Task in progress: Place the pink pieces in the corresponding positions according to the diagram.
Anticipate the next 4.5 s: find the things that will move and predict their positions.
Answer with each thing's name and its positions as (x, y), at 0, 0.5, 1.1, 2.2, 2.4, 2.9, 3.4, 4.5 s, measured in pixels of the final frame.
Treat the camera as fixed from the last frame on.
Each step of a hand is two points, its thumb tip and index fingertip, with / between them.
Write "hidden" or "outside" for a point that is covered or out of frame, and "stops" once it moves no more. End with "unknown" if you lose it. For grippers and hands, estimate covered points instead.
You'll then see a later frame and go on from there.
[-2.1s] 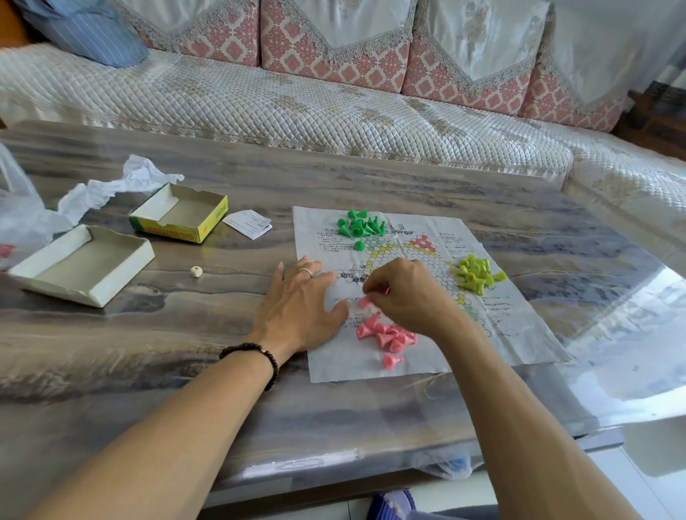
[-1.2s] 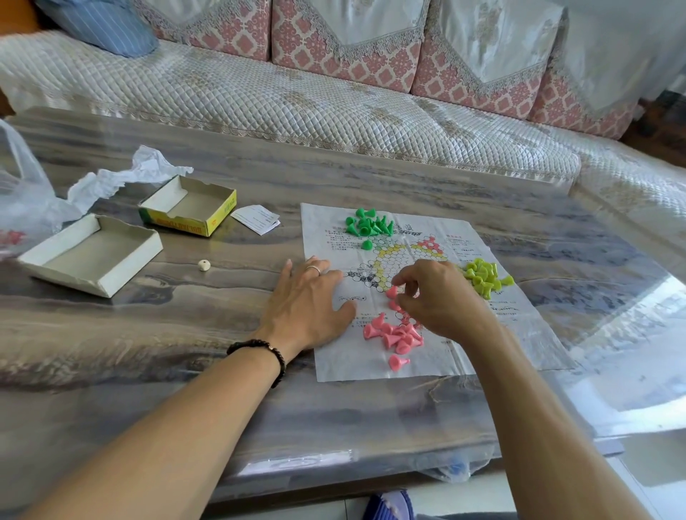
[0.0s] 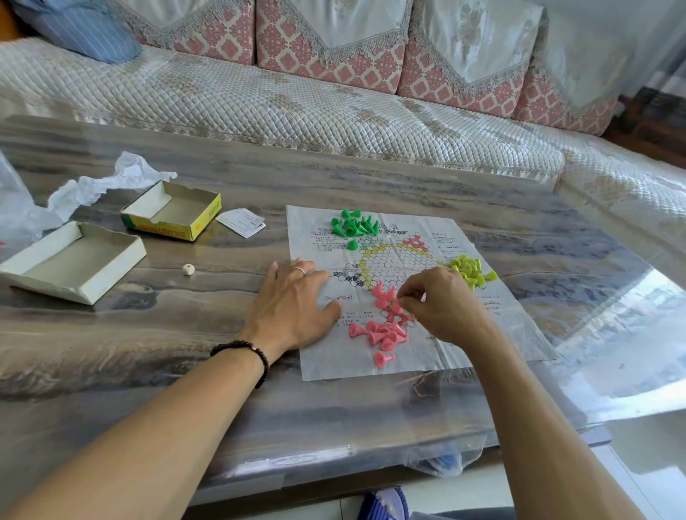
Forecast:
pink cone piece: hidden hidden (397, 324) (408, 309) (408, 311) (408, 311) (408, 311) hidden
pink cone piece: hidden hidden (396, 349) (396, 349) (396, 349) (398, 349) (426, 314) hidden
right hand: (402, 299)/(396, 302) (394, 304)/(392, 301) (396, 322)/(396, 320) (417, 303)/(406, 302) (424, 296)/(414, 291) (398, 351)/(401, 350) (435, 309)/(434, 312) (391, 325)/(371, 313)

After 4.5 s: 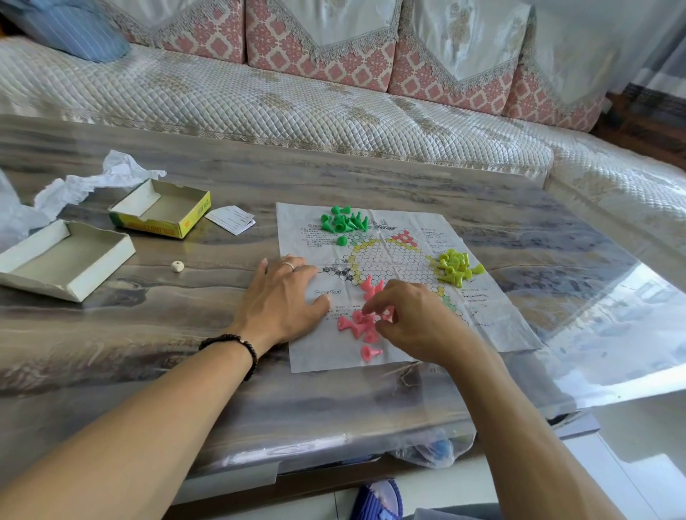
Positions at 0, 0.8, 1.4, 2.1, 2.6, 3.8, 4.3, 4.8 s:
pink cone piece: (368, 318) (367, 316) (373, 318) (373, 318) (369, 323) (392, 307) stops
pink cone piece: (385, 316) (382, 309) (379, 303) (373, 304) hidden (373, 305) stops
right hand: (379, 318)/(359, 307) (384, 316)/(377, 319) (382, 290)/(372, 288) (384, 290)/(372, 284) (370, 314)/(371, 319) (405, 303)/(392, 303) (400, 300)/(389, 301) (371, 348)/(371, 336)

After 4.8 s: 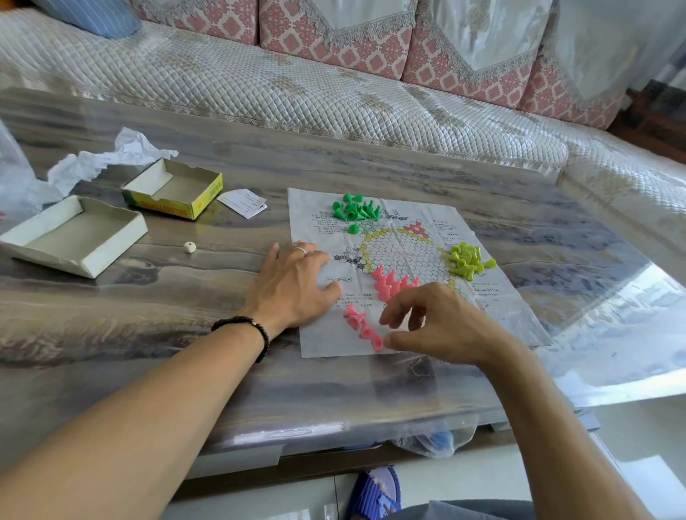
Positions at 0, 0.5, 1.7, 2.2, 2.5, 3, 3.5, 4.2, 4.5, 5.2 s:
pink cone piece: (379, 343) (411, 310) hidden hidden hidden hidden hidden hidden hidden hidden
pink cone piece: (367, 332) (367, 332) (367, 332) (393, 297) (410, 306) (399, 299) (388, 306) hidden hidden (388, 307)
pink cone piece: hidden hidden hidden (357, 320) (357, 320) (357, 320) (357, 320) (362, 327) (375, 322) (406, 309)
right hand: (382, 337)/(382, 325) (406, 314)/(413, 313) (384, 306)/(387, 312) (392, 309)/(384, 300) (407, 289)/(406, 290) (400, 294)/(393, 294) (397, 295)/(387, 287) (360, 323)/(351, 319) (378, 295)/(379, 302) (406, 310)/(409, 312)

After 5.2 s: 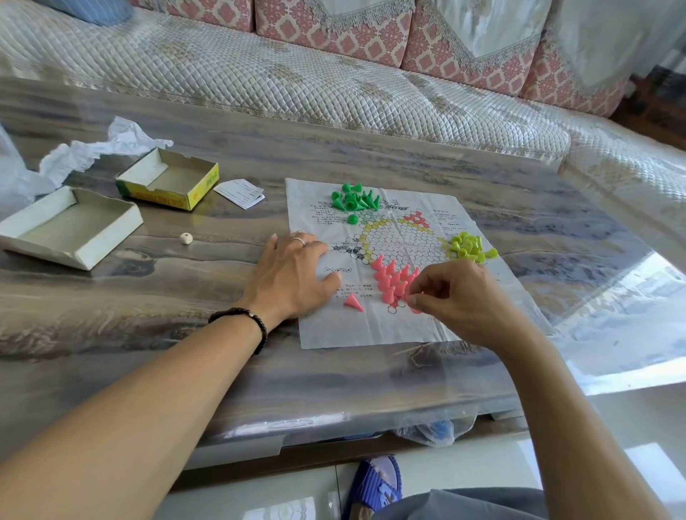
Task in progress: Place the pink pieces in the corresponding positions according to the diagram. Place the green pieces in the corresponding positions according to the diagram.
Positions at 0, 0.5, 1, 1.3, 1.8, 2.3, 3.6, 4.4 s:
pink cone piece: (354, 302) (354, 302) (354, 302) (352, 302) (372, 273) (400, 307) (394, 310) (394, 310)
left hand: (338, 273)/(326, 246) (338, 270)/(326, 245) (338, 271)/(326, 244) (339, 271)/(326, 246) (338, 273)/(327, 245) (339, 273)/(327, 245) (339, 270)/(326, 248) (332, 221)/(320, 212)
right hand: (406, 300)/(409, 302) (411, 301)/(404, 300) (412, 292)/(404, 291) (354, 294)/(353, 279) (367, 270)/(361, 265) (399, 307)/(404, 306) (399, 271)/(398, 275) (346, 203)/(369, 214)

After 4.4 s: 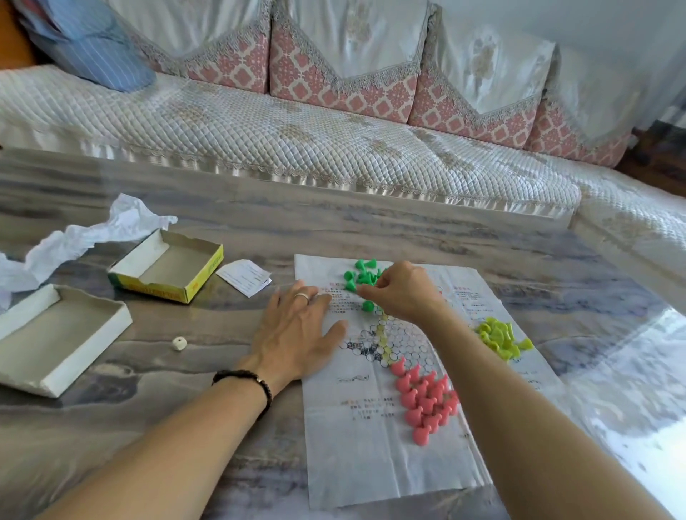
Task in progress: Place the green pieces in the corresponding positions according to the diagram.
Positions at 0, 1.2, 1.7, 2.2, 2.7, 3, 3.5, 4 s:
green cone piece: (369, 307) (413, 298) (415, 304) stops
green cone piece: hidden hidden (392, 284) (397, 284) (407, 305) stops
right hand: (361, 289)/(387, 303) (417, 294)/(414, 293) (416, 285)/(414, 276) (409, 271)/(400, 273) (409, 292)/(403, 291) (411, 297)/(404, 296) (389, 282)/(387, 277) (398, 272)/(393, 268)

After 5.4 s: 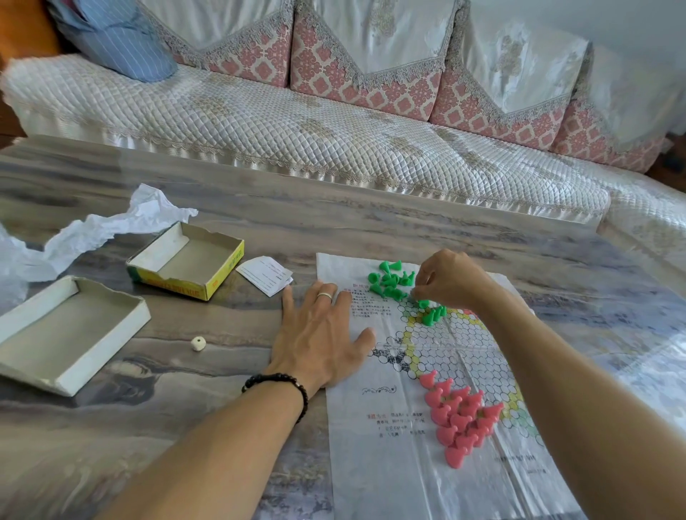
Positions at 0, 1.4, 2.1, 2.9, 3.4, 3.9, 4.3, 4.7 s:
green cone piece: (422, 305) (416, 322) stops
green cone piece: hidden hidden (403, 282) (413, 274) (411, 304) (407, 329) stops
right hand: (413, 290)/(417, 289) (427, 309)/(418, 313) (409, 283)/(409, 286) (401, 281)/(405, 278) (421, 300)/(412, 298) (414, 319)/(406, 321) (390, 280)/(385, 278) (368, 284)/(371, 280)

